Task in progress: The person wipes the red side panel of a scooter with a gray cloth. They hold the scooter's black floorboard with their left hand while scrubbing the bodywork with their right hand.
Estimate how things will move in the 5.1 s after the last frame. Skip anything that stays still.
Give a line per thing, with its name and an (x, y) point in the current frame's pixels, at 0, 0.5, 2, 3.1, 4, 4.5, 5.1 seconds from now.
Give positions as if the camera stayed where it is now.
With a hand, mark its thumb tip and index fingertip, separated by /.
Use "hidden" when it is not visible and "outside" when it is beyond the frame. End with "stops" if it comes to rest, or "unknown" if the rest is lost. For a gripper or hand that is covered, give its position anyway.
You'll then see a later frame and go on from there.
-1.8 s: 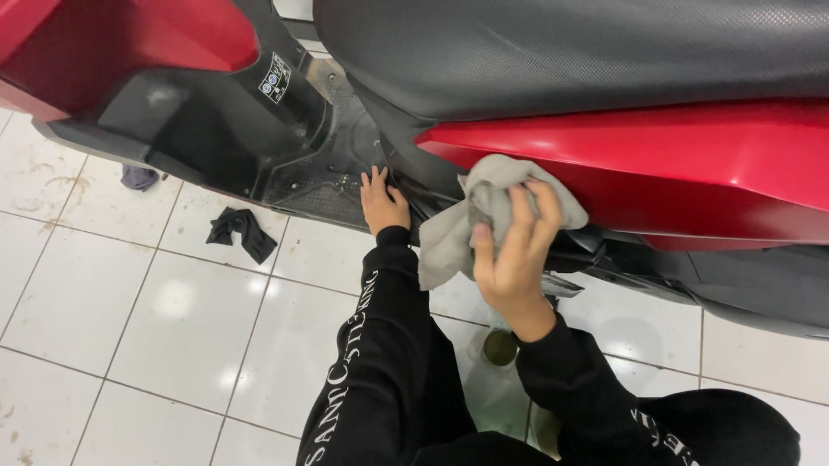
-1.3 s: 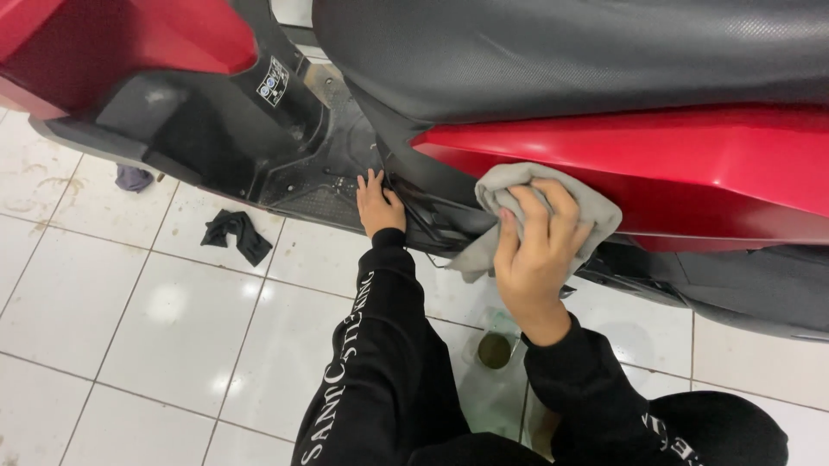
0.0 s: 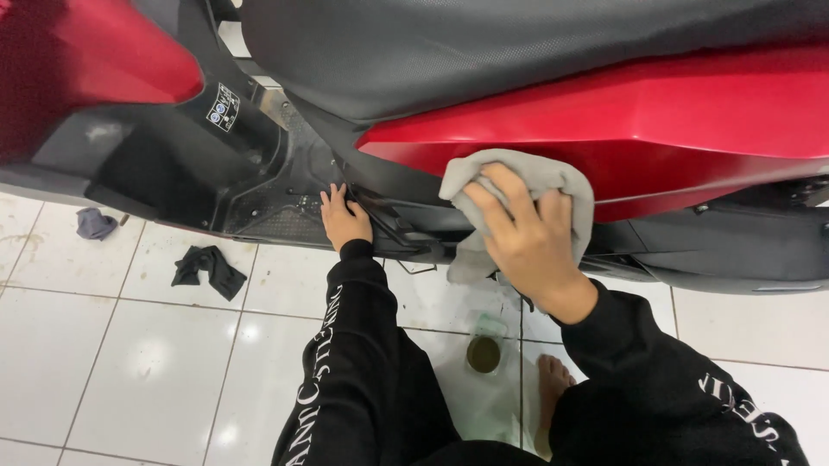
light gray microfiber cloth: (518, 205) (587, 203) (658, 208) (658, 208) (616, 194) (624, 197) (629, 204)
left hand: (347, 203)/(343, 186) (349, 202)/(345, 185) (350, 202)/(345, 185) (709, 336)/(703, 253) (626, 220)/(672, 189) (622, 206)/(672, 180) (626, 214)/(676, 193)
right hand: (505, 195)/(469, 183) (554, 193)/(547, 179) (639, 209)/(643, 180) (694, 278)/(693, 189) (734, 275)/(707, 263) (709, 283)/(681, 272) (663, 282)/(655, 258)

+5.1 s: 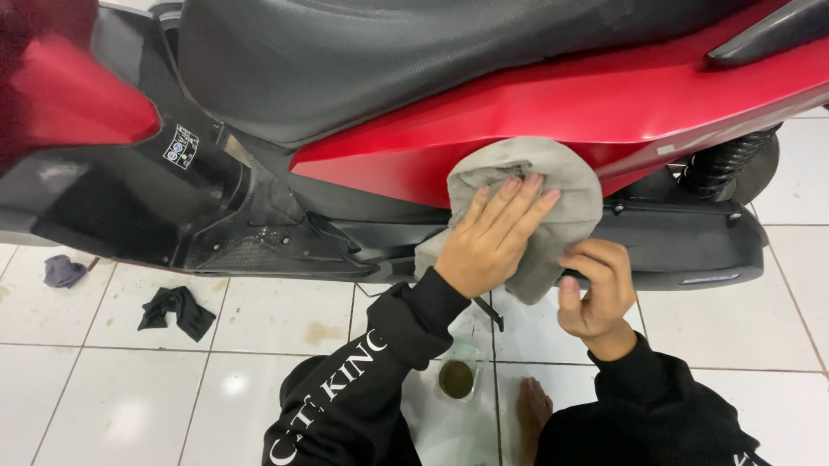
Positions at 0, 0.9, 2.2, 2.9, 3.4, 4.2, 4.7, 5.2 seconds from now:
light gray microfiber cloth: (523, 207) (540, 223) (523, 240) (536, 255) (547, 265) (558, 251) (542, 230) (548, 231)
left hand: (525, 218)/(557, 193) (483, 212)/(504, 174) (500, 209)/(521, 193) (539, 248)/(500, 230) (545, 248)/(511, 232) (485, 248)/(502, 208) (296, 203)/(291, 197) (330, 246)/(308, 217)
right hand: (565, 279)/(560, 258) (566, 234)/(557, 229) (524, 266)/(568, 207) (594, 227)/(565, 234) (572, 230)/(591, 219) (553, 237)/(570, 223) (524, 191)/(543, 165) (528, 206)/(553, 177)

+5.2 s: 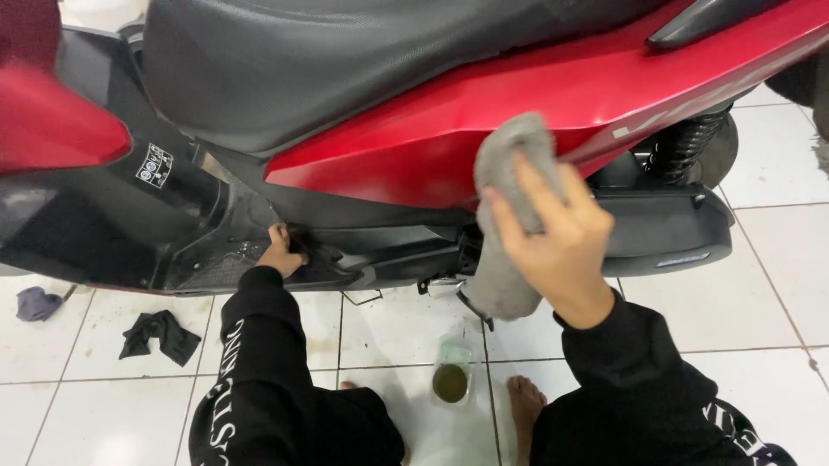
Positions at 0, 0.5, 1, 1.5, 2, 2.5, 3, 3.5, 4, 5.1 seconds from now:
light gray microfiber cloth: (513, 214) (506, 222) (503, 232) (481, 236) (480, 232) (515, 230) (508, 231) (488, 237) (504, 223) (595, 197)
left hand: (309, 254)/(285, 226) (334, 304)/(279, 229) (318, 305)/(284, 230) stops
right hand: (493, 190)/(513, 160) (496, 211)/(495, 184) (489, 224)/(484, 201) (466, 231)/(453, 219) (464, 230)/(464, 204) (508, 203)/(515, 185) (504, 216)/(498, 200) (481, 231)/(470, 216) (485, 220)/(491, 204) (571, 161)/(670, 116)

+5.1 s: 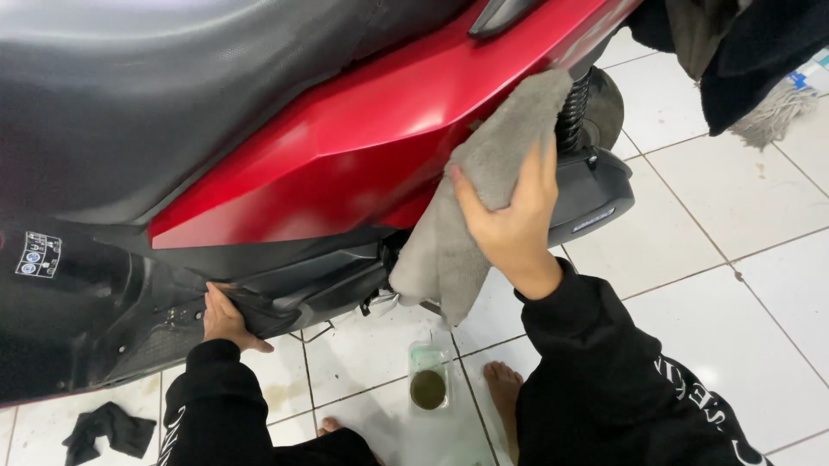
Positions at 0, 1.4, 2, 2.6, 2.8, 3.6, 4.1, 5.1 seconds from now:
light gray microfiber cloth: (482, 192) (499, 172) (505, 179) (480, 193) (491, 188) (474, 207) (455, 216) (437, 231)
left hand: (274, 353)/(209, 284) (274, 358)/(205, 287) (273, 356)/(206, 288) (256, 343)/(208, 284) (253, 336)/(209, 284) (255, 339)/(209, 284) stops
right hand: (453, 160)/(522, 100) (480, 156)/(505, 113) (499, 140)/(524, 109) (461, 178)/(489, 180) (495, 161)/(506, 158) (469, 179)/(482, 189) (455, 199)/(463, 189) (418, 224)/(433, 204)

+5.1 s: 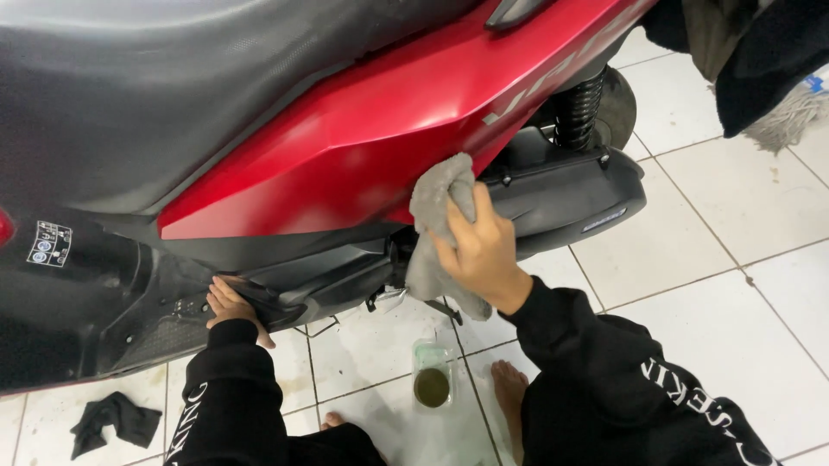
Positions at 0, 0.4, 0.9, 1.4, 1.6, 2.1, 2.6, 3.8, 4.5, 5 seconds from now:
light gray microfiber cloth: (444, 230) (455, 221) (439, 238) (423, 256) (421, 251) (456, 240) (435, 237) (426, 255) (429, 246) (417, 240)
left hand: (259, 342)/(215, 280) (258, 342)/(213, 283) (252, 343)/(214, 282) (250, 328)/(214, 284) (250, 325)/(215, 282) (252, 326)/(216, 283) (261, 339)/(215, 282) (257, 331)/(215, 278) (248, 319)/(217, 283) (255, 330)/(213, 282)
right hand: (425, 224)/(441, 203) (446, 204)/(453, 181) (430, 226)/(420, 205) (411, 248)/(397, 229) (414, 251)/(399, 231) (444, 224)/(442, 203) (431, 237)/(427, 210) (418, 253)/(411, 223) (428, 239)/(414, 219) (415, 236)/(404, 207)

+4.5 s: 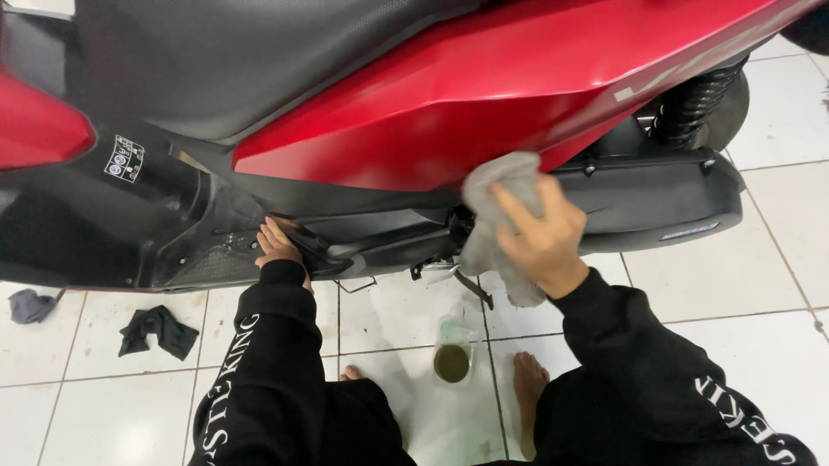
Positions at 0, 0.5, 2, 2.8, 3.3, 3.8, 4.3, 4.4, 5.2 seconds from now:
light gray microfiber cloth: (501, 220) (495, 211) (508, 114) (472, 125) (425, 154) (394, 165) (309, 177) (322, 185) (278, 185)
left hand: (292, 260)/(269, 220) (299, 271)/(268, 217) (319, 292)/(267, 218) stops
right hand: (501, 212)/(492, 189) (493, 206)/(489, 173) (497, 36)/(530, 65) (415, 79)/(470, 82) (436, 111)/(417, 113) (400, 102)/(386, 125) (319, 131)/(283, 134) (325, 135)/(313, 149) (264, 170)/(277, 182)

